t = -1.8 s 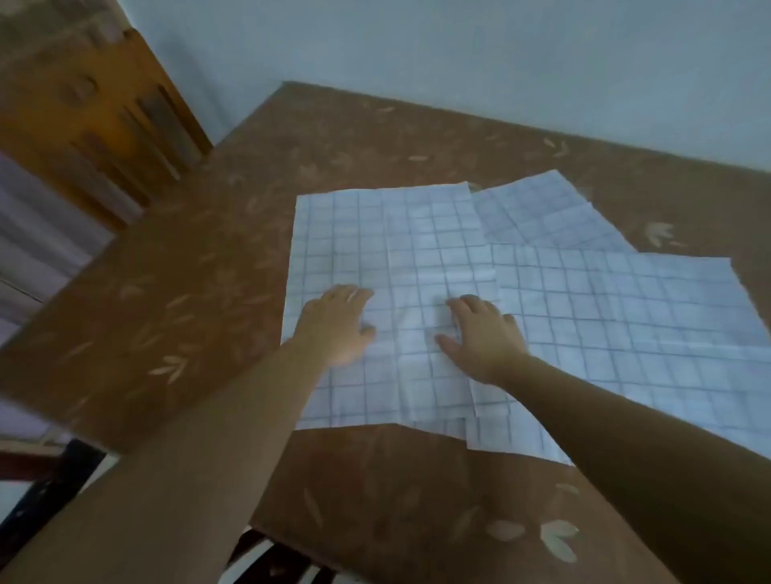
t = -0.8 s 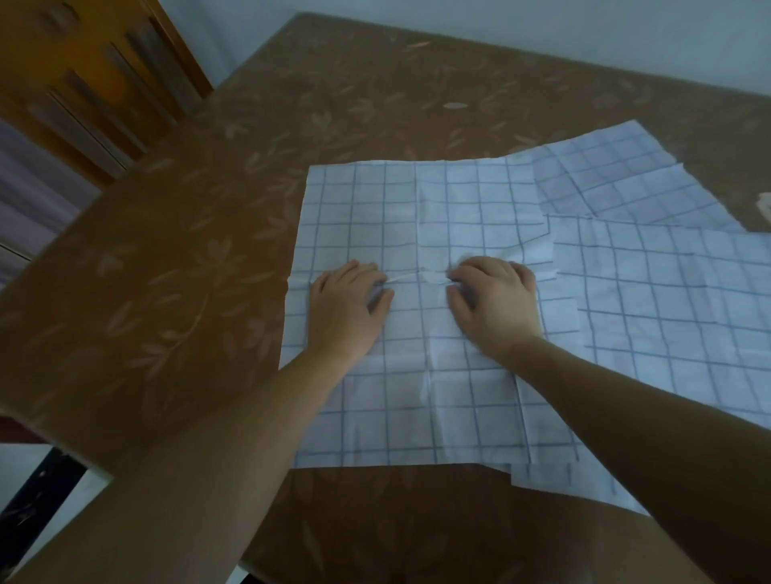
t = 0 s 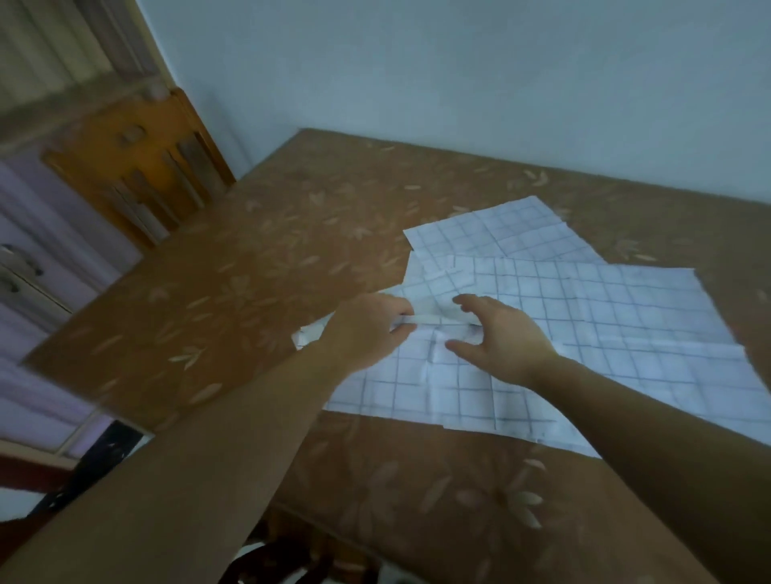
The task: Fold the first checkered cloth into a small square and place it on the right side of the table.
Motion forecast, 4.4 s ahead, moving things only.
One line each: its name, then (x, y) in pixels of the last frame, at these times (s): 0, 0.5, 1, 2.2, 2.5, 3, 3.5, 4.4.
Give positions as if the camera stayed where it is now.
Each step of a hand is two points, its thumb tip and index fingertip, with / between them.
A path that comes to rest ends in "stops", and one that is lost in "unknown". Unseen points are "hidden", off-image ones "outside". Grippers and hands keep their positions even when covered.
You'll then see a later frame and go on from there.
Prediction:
white checkered cloth: (431, 343) (651, 463) hidden hidden hidden hidden hidden hidden
left hand: (413, 320)/(407, 325) (552, 370)/(535, 352) unknown
right hand: (447, 339)/(452, 295) outside unknown

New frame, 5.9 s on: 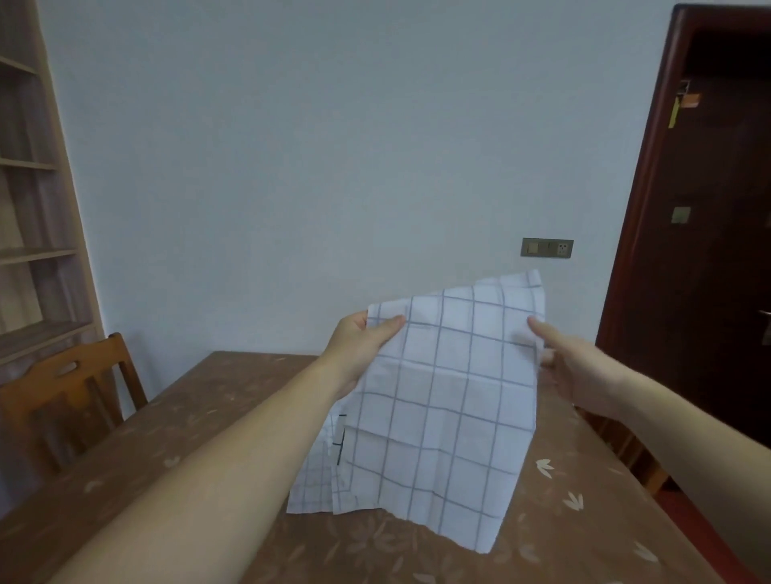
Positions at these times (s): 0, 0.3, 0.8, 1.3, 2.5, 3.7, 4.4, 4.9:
white checkered cloth: (446, 407) (429, 422) (428, 410) (439, 414) (493, 407) (514, 483) (497, 434) (476, 457)
left hand: (404, 320)/(407, 322) (387, 312)/(393, 319) (387, 336)/(389, 319) (383, 327)/(383, 308) (390, 366)/(376, 365) (467, 382)/(452, 374) (467, 369)/(449, 372) (484, 340)/(470, 354)
right hand: (524, 322)/(501, 347) (503, 363)/(493, 373) (500, 358)/(484, 363) (501, 378)/(482, 365) (523, 315)/(529, 345) (481, 381)/(531, 382) (510, 335)/(514, 355) (481, 342)/(479, 340)

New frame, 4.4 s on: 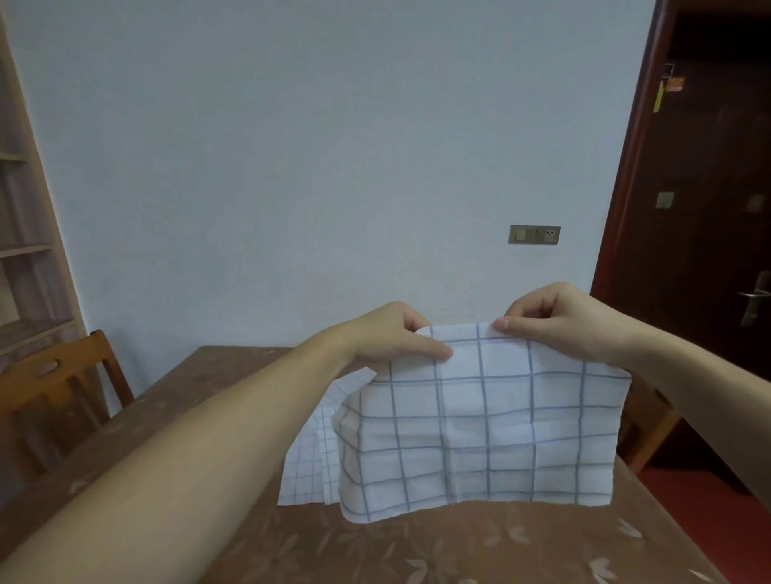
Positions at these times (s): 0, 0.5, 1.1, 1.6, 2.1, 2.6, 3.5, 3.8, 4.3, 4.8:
white checkered cloth: (482, 421) (462, 444) (444, 426) (438, 404) (468, 404) (436, 368) (495, 402) (491, 408) (459, 377) (467, 324)
left hand: (451, 357)/(433, 361) (468, 327)/(454, 342) (446, 311)/(438, 318) (454, 326)/(446, 306) (435, 335)/(419, 342) (420, 261)/(404, 298) (475, 303)/(452, 332) (474, 303)/(446, 325) (430, 281)/(413, 301) (426, 276)/(449, 300)
right hand: (493, 322)/(499, 341) (466, 329)/(464, 327) (447, 362)/(470, 379) (457, 331)/(457, 344) (500, 286)/(490, 300) (515, 298)/(507, 300) (510, 270)/(540, 307) (505, 280)/(512, 317) (504, 315)/(547, 358) (541, 275)/(546, 334)

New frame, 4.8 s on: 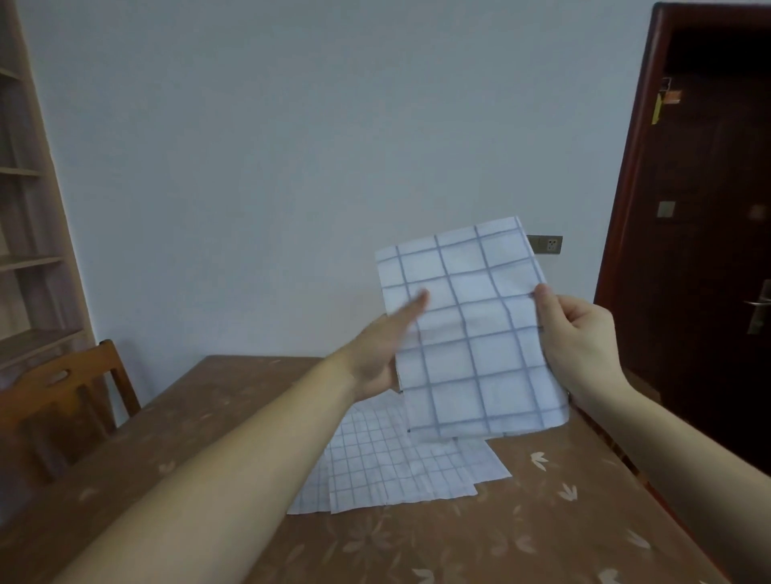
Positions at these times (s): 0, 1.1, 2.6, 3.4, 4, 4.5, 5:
white checkered cloth: (472, 331) (491, 367) (497, 367) (493, 375) (482, 354) (463, 339) (474, 353)
left hand: (432, 285)/(454, 308) (425, 325)/(441, 316) (457, 311)/(462, 318) (468, 315)/(479, 332) (460, 329)/(466, 347) (438, 319)/(425, 355) (449, 335)/(420, 367)
right hand: (543, 284)/(548, 340) (547, 339)/(547, 344) (515, 292)/(509, 320) (525, 284)/(523, 310) (500, 317)/(510, 360) (474, 390)/(489, 420) (487, 354)/(481, 374)

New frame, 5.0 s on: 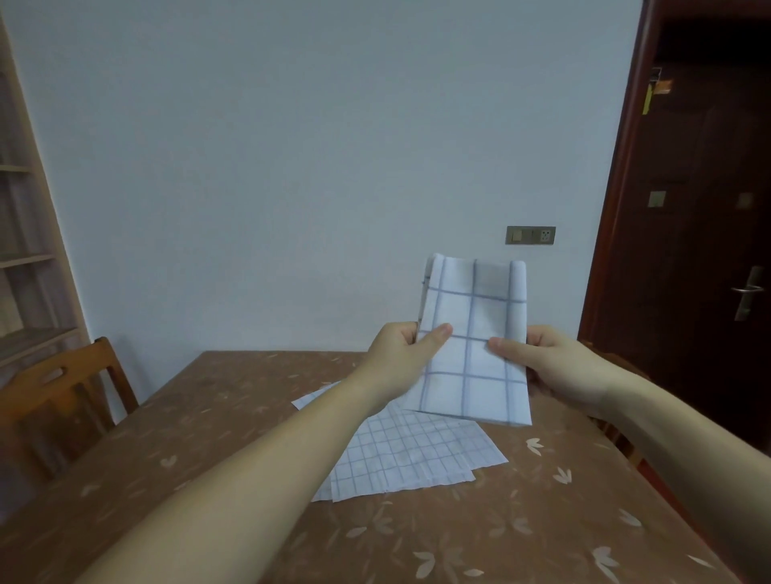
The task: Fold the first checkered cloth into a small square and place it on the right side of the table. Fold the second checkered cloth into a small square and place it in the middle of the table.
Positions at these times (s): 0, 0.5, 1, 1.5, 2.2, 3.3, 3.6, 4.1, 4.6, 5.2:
white checkered cloth: (472, 340) (467, 365) (466, 361) (481, 391) (646, 538) outside outside (678, 382) (582, 402) (528, 407)
left hand: (448, 323)/(420, 354) (423, 343)/(442, 331) (420, 307)/(439, 319) (445, 342)/(449, 357) (612, 444)/(609, 471) outside outside (717, 373)/(724, 381) (622, 399)/(620, 402) (568, 391)/(565, 394)
right hand: (485, 341)/(479, 360) (510, 350)/(488, 352) (527, 353)/(524, 369) (477, 331)/(474, 352) (645, 469)/(653, 498) outside outside (744, 386)/(735, 381) (624, 380)/(616, 381) (556, 378)/(554, 380)

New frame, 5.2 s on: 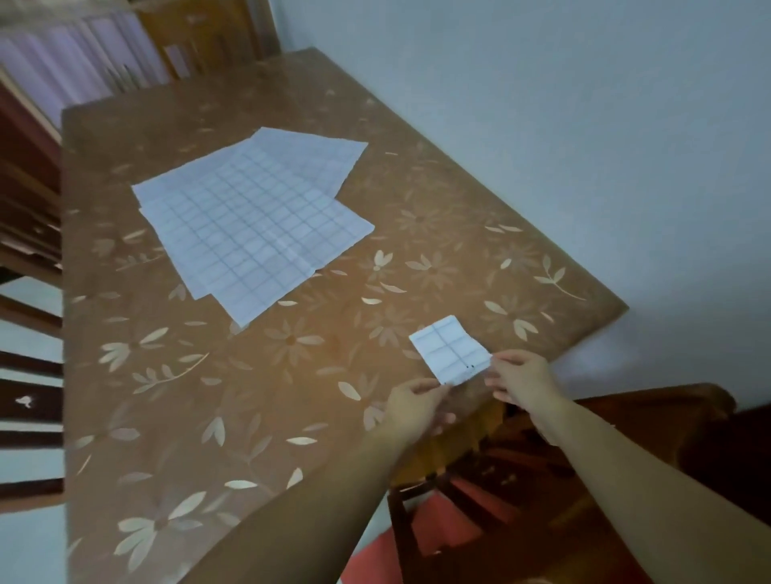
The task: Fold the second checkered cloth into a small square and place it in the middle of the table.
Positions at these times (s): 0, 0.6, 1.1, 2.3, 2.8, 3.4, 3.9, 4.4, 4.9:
white checkered cloth: (451, 350) (471, 346) stops
white checkered cloth: (253, 229) (253, 229) (253, 229) (258, 240) (233, 325) (239, 354) (218, 356) (58, 385) outside
left hand: (446, 386)/(444, 384) (223, 361)/(231, 347) (115, 290)/(127, 265) (221, 268)/(229, 268) (174, 348)/(177, 351) (192, 354)/(187, 320) (160, 345)/(163, 349) outside outside
right hand: (494, 360)/(491, 360) (334, 339)/(332, 335) (227, 311)/(213, 313) (296, 268)/(295, 265) (249, 378)/(264, 387) (235, 346)/(254, 321) (216, 349)/(226, 337) (20, 335)/(44, 336) outside

